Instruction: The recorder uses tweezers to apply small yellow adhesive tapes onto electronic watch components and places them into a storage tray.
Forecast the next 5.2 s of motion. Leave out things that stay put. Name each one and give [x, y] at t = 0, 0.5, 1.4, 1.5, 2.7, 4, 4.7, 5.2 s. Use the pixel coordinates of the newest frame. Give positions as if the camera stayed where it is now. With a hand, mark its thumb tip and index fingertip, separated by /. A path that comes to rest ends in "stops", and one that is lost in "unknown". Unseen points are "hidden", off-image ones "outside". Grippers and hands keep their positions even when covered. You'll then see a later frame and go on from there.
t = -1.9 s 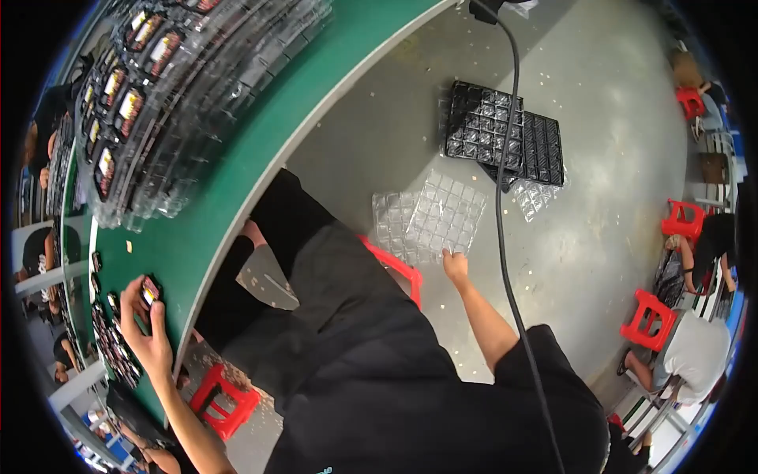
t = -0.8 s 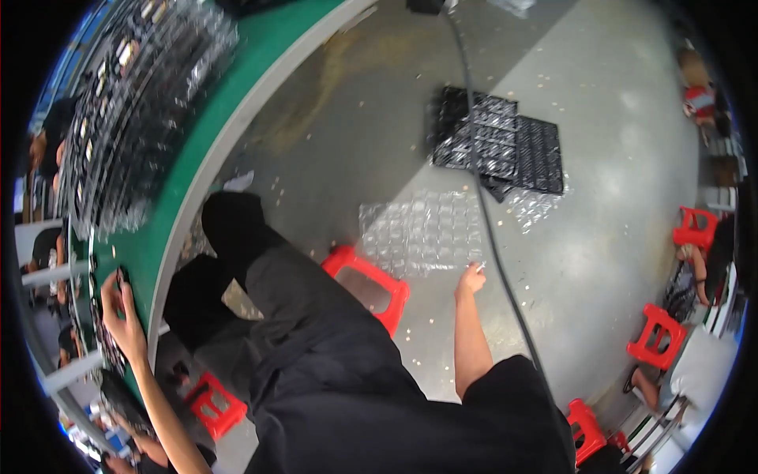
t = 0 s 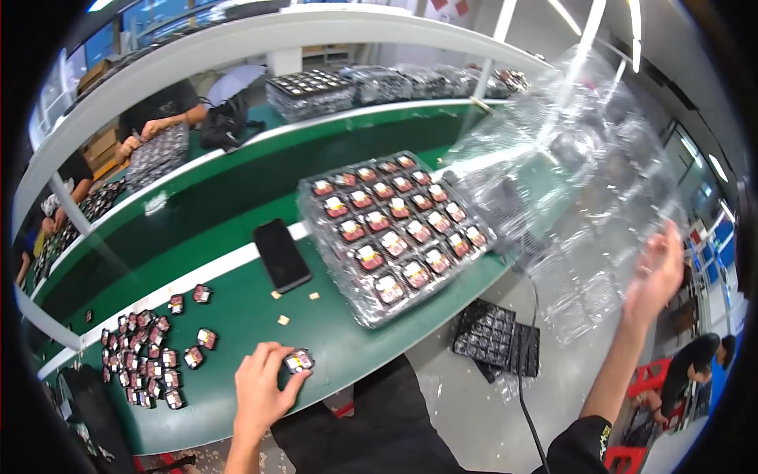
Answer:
clear plastic compartment tray: [568, 196] [404, 221] [398, 225] [394, 226] [388, 222] stops
black watch module with red circuit board: [298, 361] [287, 350] [398, 207] stops
black watch module with red circuit board: hidden hidden hidden hidden [266, 334] [287, 346] stops
left hand: [306, 374]/[290, 354] [295, 366]/[284, 340] [353, 238]/[363, 209] [348, 245]/[355, 215] [276, 343]/[277, 318] [289, 366]/[287, 330] [285, 366]/[281, 331] [282, 362]/[277, 334]
right hand: [668, 238]/[664, 223] [500, 198]/[506, 186] [489, 222]/[496, 226] [488, 220]/[495, 225] [324, 357]/[323, 348] [318, 342]/[311, 332] [312, 343]/[303, 333] [311, 342]/[302, 332]

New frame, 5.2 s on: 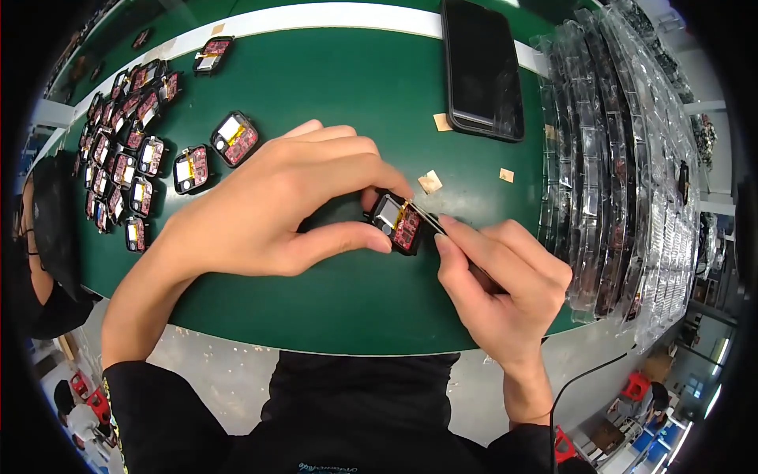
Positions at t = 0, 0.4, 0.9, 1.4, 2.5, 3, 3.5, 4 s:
black watch module with red circuit board: [398, 222] [392, 228] [390, 236] [388, 224] [679, 175] stops
black watch module with red circuit board: hidden hidden hidden hidden outside [190, 10] [384, 214] [375, 196]
metal tweezers: [456, 244] [461, 251] [456, 256] [475, 251] [451, 237] [454, 243] [471, 227] [476, 238]
left hand: [371, 251]/[395, 192] [366, 259]/[392, 197] [363, 265]/[389, 212] [356, 257]/[393, 195] [628, 58]/[665, 61] [208, 21]/[198, 10] [345, 237]/[418, 167] [347, 235]/[376, 159]
right hand: [444, 243]/[449, 221] [448, 245]/[447, 227] [442, 250]/[441, 233] [458, 245]/[464, 225] [436, 231]/[439, 211] [439, 239]/[444, 218] [461, 223]/[467, 210] [462, 232]/[470, 212]

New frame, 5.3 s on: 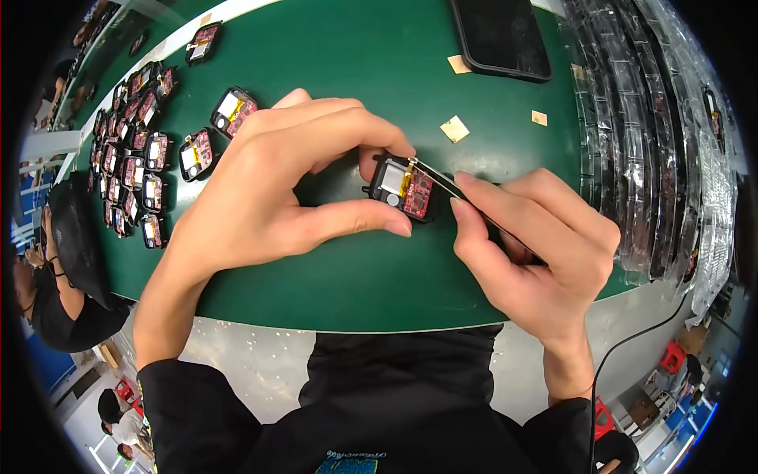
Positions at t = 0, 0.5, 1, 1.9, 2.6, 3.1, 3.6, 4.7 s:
black watch module with red circuit board: [403, 187] [395, 200] [395, 201] [393, 200] [395, 194] [396, 193] [390, 199] [386, 204]
metal tweezers: [474, 204] [481, 216] [479, 217] [478, 217] [476, 215] [467, 211] [477, 222] [468, 227]
left hand: [386, 238]/[400, 151] [369, 249]/[390, 161] [371, 252]/[394, 170] [373, 249]/[390, 170] [375, 246]/[395, 160] [377, 244]/[395, 162] [367, 251]/[388, 168] [368, 257]/[383, 176]
right hand: [471, 206]/[464, 177] [474, 217]/[464, 197] [470, 220]/[462, 198] [468, 217]/[460, 197] [466, 219]/[460, 195] [464, 212]/[459, 190] [470, 221]/[459, 200] [460, 221]/[450, 204]

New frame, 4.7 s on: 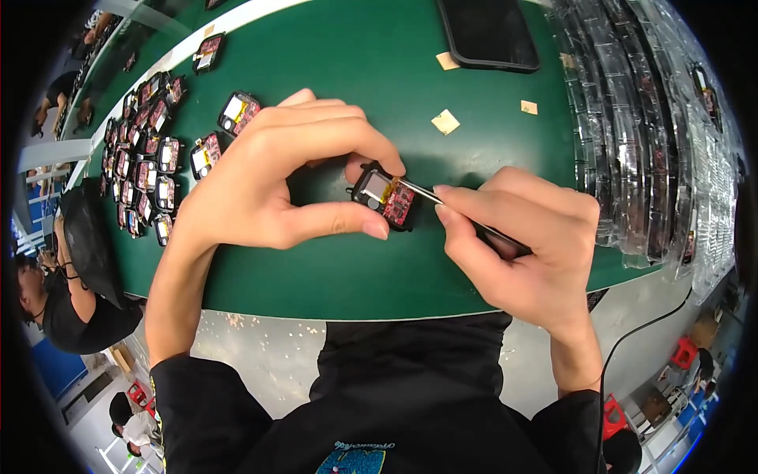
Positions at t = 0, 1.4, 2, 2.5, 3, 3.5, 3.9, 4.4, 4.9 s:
black watch module with red circuit board: hidden hidden outside [378, 135] [372, 148] [385, 155] [401, 164] [409, 175] [404, 173]
metal tweezers: [464, 216] [454, 188] [466, 195] [489, 181] [502, 171] [506, 161] [502, 171] [491, 193] [481, 191]
right hand: [457, 211]/[445, 194] [442, 188]/[441, 163] [454, 193]/[452, 170] [478, 173]/[482, 154] [487, 167]/[488, 147] [498, 162]/[495, 145] [494, 167]/[489, 151] [483, 191]/[481, 170] [471, 191]/[467, 175]

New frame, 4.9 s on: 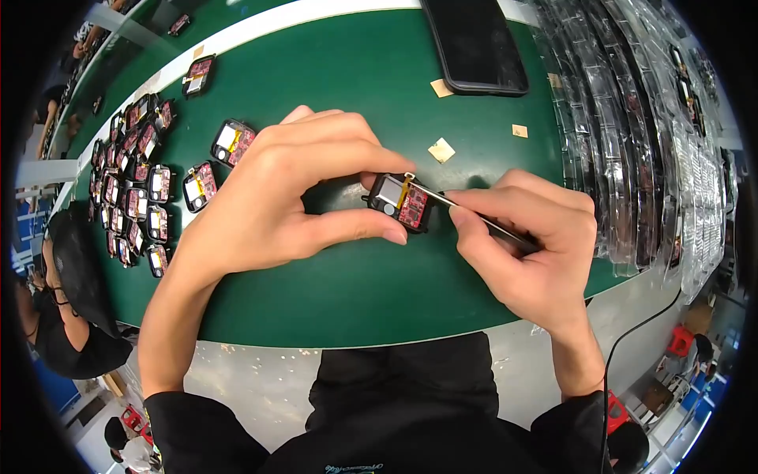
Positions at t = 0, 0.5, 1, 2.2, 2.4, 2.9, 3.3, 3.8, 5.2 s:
black watch module with red circuit board: [400, 201] [399, 198] [394, 204] [388, 211] [391, 212] [388, 214] [385, 214] [377, 216] [684, 59]
metal tweezers: [474, 214] [462, 210] [460, 213] [466, 226] [471, 227] [469, 229] [464, 231] [481, 212] [456, 208]
left hand: [382, 247]/[403, 168] [385, 247]/[394, 168] [377, 253]/[388, 172] [372, 256]/[390, 186] [371, 257]/[390, 187] [370, 258]/[389, 188] [369, 256]/[391, 189] [369, 251]/[383, 186] outside
right hand: [464, 215]/[460, 200] [463, 220]/[461, 196] [462, 222]/[460, 199] [458, 224]/[453, 210] [463, 226]/[457, 210] [458, 227]/[457, 215] [456, 227]/[444, 211] [468, 205]/[468, 182] [449, 208]/[447, 184]

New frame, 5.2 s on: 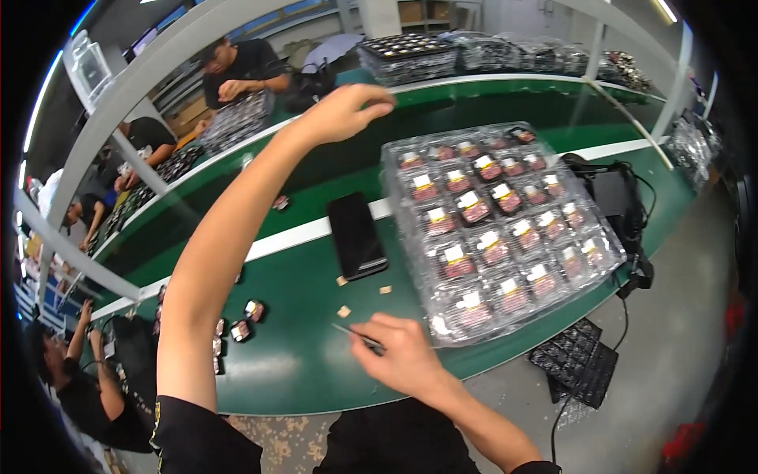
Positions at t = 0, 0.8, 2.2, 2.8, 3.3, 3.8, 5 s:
black watch module with red circuit board: [281, 203] [287, 307] [302, 331] [301, 331] [298, 334] [298, 337] [312, 338]
metal tweezers: [360, 338] [377, 328] [369, 344] [365, 344] [370, 349] [369, 350] [374, 338]
left hand: [388, 111]/[392, 104] [304, 328]/[310, 285] [328, 369]/[332, 324] [327, 368]/[327, 326] [322, 376]/[327, 332] [323, 377]/[326, 338] [330, 367]/[333, 333]
right hand: [355, 338]/[353, 327] [374, 326]/[373, 319] [367, 346]/[357, 335] [368, 345]/[354, 332] [371, 351]/[360, 341] [370, 353]/[357, 342] [368, 338]/[365, 326]

